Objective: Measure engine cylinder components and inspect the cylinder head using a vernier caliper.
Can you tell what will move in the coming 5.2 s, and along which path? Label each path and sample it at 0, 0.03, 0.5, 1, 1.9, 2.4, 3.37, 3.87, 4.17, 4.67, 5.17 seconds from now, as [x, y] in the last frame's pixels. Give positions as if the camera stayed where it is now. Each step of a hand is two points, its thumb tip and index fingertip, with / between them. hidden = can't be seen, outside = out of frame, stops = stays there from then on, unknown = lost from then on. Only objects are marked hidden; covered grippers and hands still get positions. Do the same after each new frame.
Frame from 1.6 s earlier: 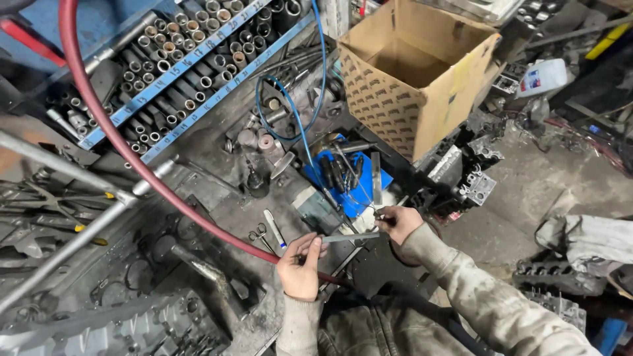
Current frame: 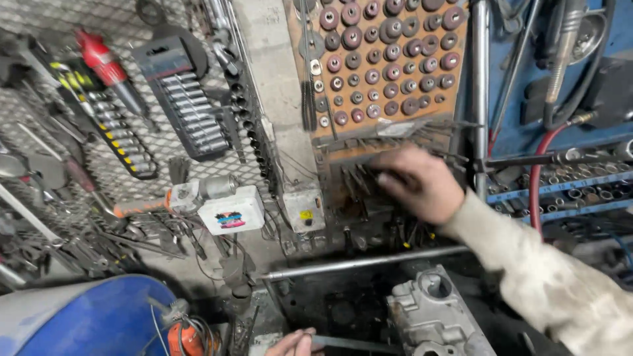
thin metal feeler gauge: hidden hidden [387, 336] [432, 335] outside [497, 266] hidden hidden hidden hidden hidden
aluminium cylinder head: [435, 318] [435, 318] [435, 318] [435, 318] [435, 318] [435, 318] [435, 318] [435, 318] [435, 318] [449, 329] outside
right hand: [384, 184]/[378, 167] [382, 219]/[374, 200] [415, 336]/[411, 326] [477, 324]/[468, 319] outside [538, 270]/[532, 270] [423, 215]/[422, 211] unknown

